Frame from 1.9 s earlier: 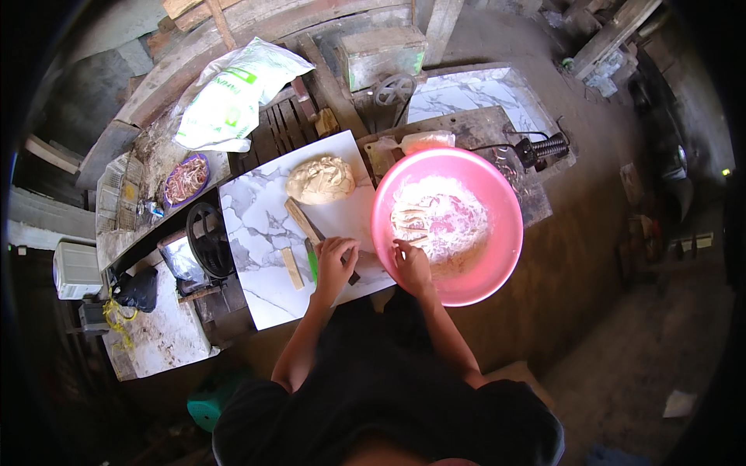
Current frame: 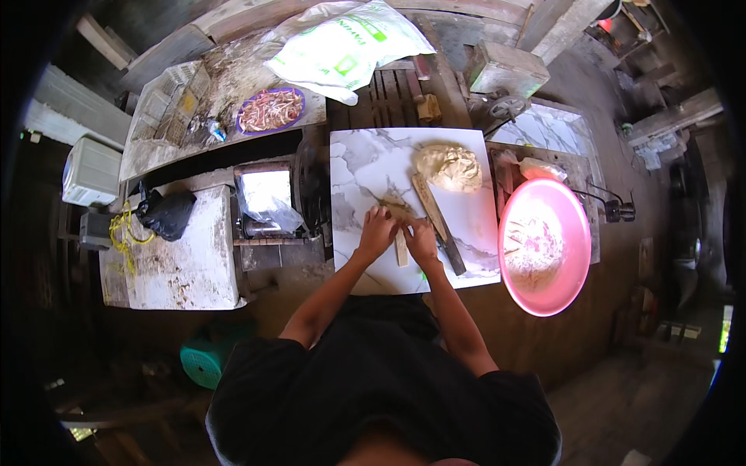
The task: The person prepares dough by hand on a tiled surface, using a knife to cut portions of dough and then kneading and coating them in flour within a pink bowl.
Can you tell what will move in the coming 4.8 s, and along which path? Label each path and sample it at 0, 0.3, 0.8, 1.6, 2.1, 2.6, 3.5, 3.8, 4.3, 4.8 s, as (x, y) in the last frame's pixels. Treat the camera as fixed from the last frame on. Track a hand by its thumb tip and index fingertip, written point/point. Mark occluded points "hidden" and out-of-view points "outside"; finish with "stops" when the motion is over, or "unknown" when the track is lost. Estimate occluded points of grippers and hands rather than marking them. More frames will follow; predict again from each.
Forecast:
thin dough strip: (404, 248) (404, 248) (406, 244) (416, 253) (441, 243) (432, 237) (446, 233) stops
left hand: (396, 233)/(398, 224) (396, 232)/(397, 224) (396, 222)/(395, 220) (376, 216)/(376, 212) (384, 220)/(385, 214) (391, 223)/(391, 221) (385, 223)/(387, 216) (386, 222)/(389, 217) (387, 228)/(388, 226) (382, 227)/(385, 220)
right hand: (404, 229)/(405, 227) (409, 238)/(410, 234) (403, 231)/(406, 221) (405, 238)/(409, 225) (420, 229)/(425, 216) (416, 229)/(421, 216) (433, 226)/(436, 213) stops

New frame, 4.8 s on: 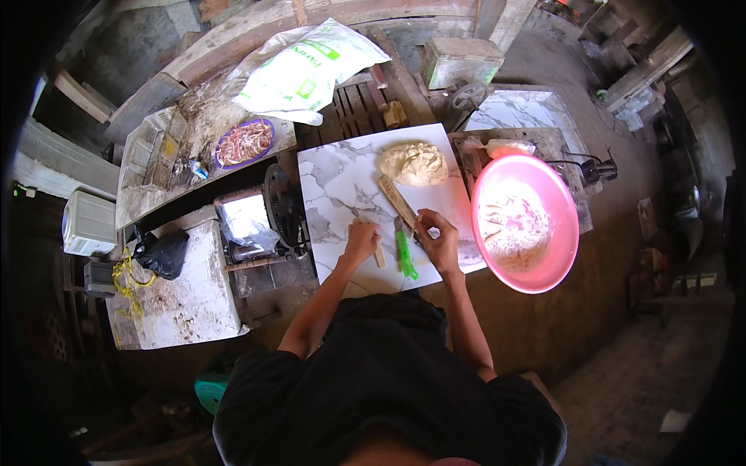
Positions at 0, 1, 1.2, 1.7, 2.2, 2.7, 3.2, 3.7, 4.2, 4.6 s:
thin dough strip: (416, 227) (404, 240) (427, 241) (505, 246) (498, 235) (483, 248) (493, 248) (493, 248) (493, 248) hidden
thin dough strip: (380, 253) (400, 255) (429, 253) (530, 244) (515, 235) (512, 232) (498, 243) (483, 239) (483, 239) hidden
left hand: (376, 240)/(378, 233) (377, 236)/(370, 229) (382, 229)/(378, 225) (437, 219)/(436, 211) (456, 227)/(455, 220) (457, 244)/(457, 236) (465, 247)/(463, 242) (436, 268)/(432, 264) (360, 248)/(356, 240) (356, 247)/(353, 240)
right hand: (419, 230)/(421, 218) (407, 226)/(406, 216) (416, 229)/(417, 217) (470, 241)/(475, 233) (472, 237)/(476, 230) (456, 268)/(459, 262) (481, 272)/(484, 265) (467, 257)/(467, 250) (402, 246)/(401, 237) (377, 228)/(377, 216)

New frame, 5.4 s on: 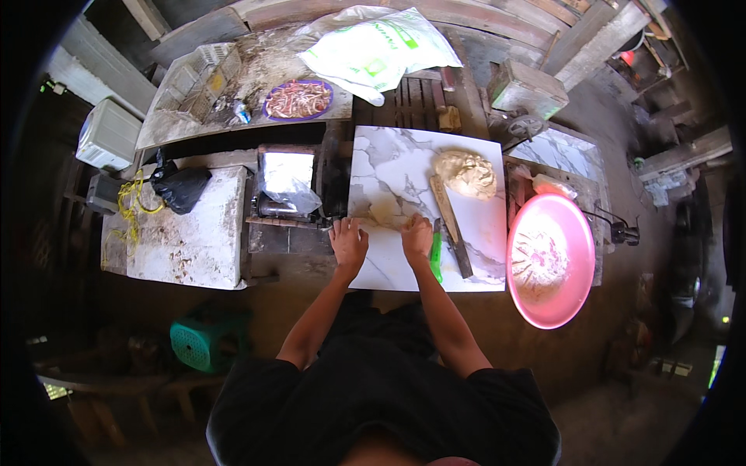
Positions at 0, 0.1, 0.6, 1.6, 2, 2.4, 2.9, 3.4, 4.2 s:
thin dough strip: (396, 224) (390, 227) (410, 243) (464, 231) (483, 214) (511, 201) (521, 255) (530, 268) (520, 245)
left hand: (363, 235)/(362, 230) (359, 235)/(358, 230) (389, 230)/(390, 223) (414, 210)/(412, 207) (410, 191)/(410, 188) (423, 206)/(424, 187) (485, 256)/(491, 246) (497, 260)/(501, 255) (488, 225)/(490, 225)
right hand: (406, 232)/(411, 226) (408, 232)/(412, 226) (411, 229)/(414, 221) (451, 228)/(457, 221) (455, 221)/(461, 212) (465, 217)/(474, 207) (495, 257)/(505, 248) (505, 267)/(516, 259) (515, 260)/(523, 254)

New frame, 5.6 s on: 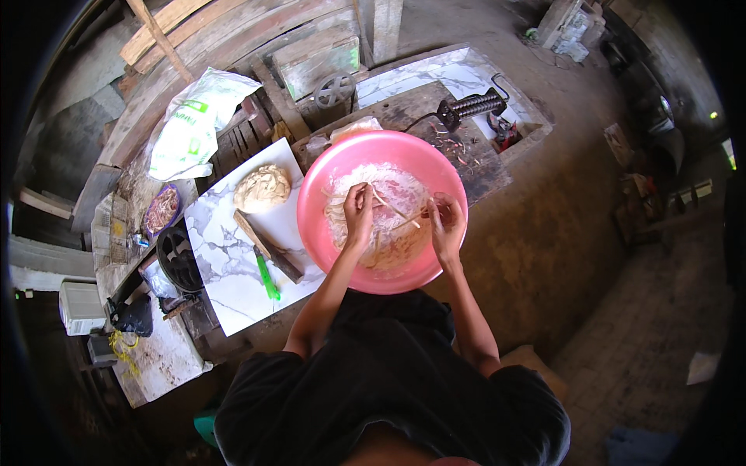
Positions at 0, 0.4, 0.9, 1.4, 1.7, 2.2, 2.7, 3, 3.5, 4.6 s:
large wooden-handled knife: (267, 247) (267, 247) (267, 247) (267, 247) (267, 247) (267, 247) (267, 247) (267, 247) (267, 247) (308, 230)
left hand: (370, 190)/(372, 189) (390, 196)/(393, 197) (384, 195)/(386, 194) (390, 214)/(392, 212) (400, 255)/(398, 252) (398, 271)/(392, 270) (398, 268)/(394, 266) (395, 263)/(394, 260) (394, 258)/(390, 253) (335, 276)/(335, 273)
right hand: (431, 208)/(434, 202) (415, 205)/(416, 195) (421, 212)/(422, 201) (415, 211)/(416, 200) (411, 248)/(406, 237) (411, 262)/(408, 252) (410, 256)/(409, 246) (406, 257)/(407, 253) (404, 255)/(409, 252) (367, 244)/(362, 218)

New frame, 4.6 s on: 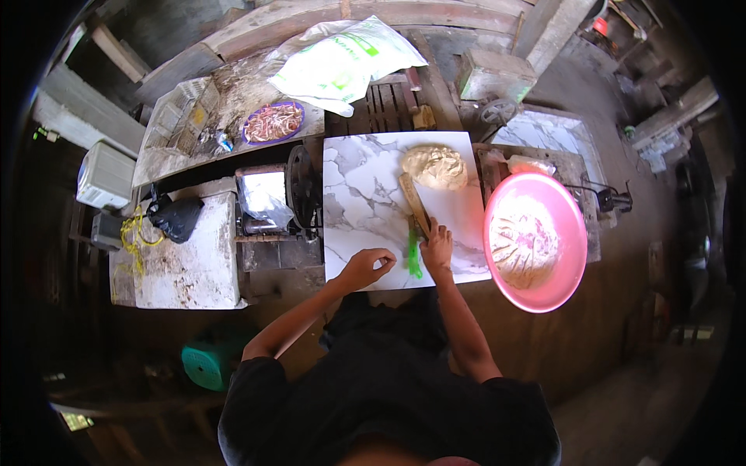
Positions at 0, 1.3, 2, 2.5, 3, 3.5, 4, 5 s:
large lump of dough: (435, 167) (435, 167) (422, 175) (417, 169) (359, 215) (373, 224) (375, 218) (372, 211)
large wooden-handled knife: (421, 218) (466, 195) (477, 176) stops
left hand: (391, 265)/(391, 263) (393, 232)/(393, 228) (399, 228)/(374, 189) (403, 221)/(377, 195) (382, 245)/(367, 222) (391, 249)/(390, 241) (378, 237)/(381, 242) (377, 206)/(379, 215)
right hand: (424, 248)/(431, 223) (442, 231)/(454, 212) (402, 229)/(425, 192) (413, 215)/(422, 197) (380, 232)/(379, 219) (396, 253)/(399, 238) (392, 242)/(395, 239) (397, 220)/(401, 216)

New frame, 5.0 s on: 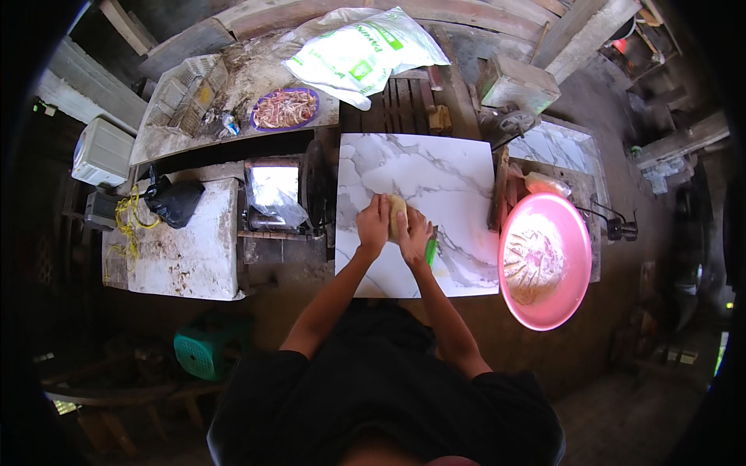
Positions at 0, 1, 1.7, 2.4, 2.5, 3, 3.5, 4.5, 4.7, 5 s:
large lump of dough: (395, 218) (395, 209) (388, 236) (380, 210) (379, 210) (384, 232) (386, 209) stops
left hand: (384, 200)/(384, 208) (397, 213)/(384, 195) (377, 242)/(381, 237) (363, 201)/(364, 196) (368, 208)/(363, 197) (362, 235)/(365, 239) (370, 212)/(372, 211) (445, 222)/(449, 221) (457, 212)/(460, 208) (464, 201)/(465, 177)
right hand: (402, 216)/(406, 211) (406, 197)/(411, 206) (390, 239)/(388, 231) (379, 198)/(375, 194) (376, 209)/(371, 198) (383, 246)/(379, 231) (388, 217)/(390, 208) (491, 229)/(495, 222) (490, 206)/(502, 205) (475, 202)/(473, 201)

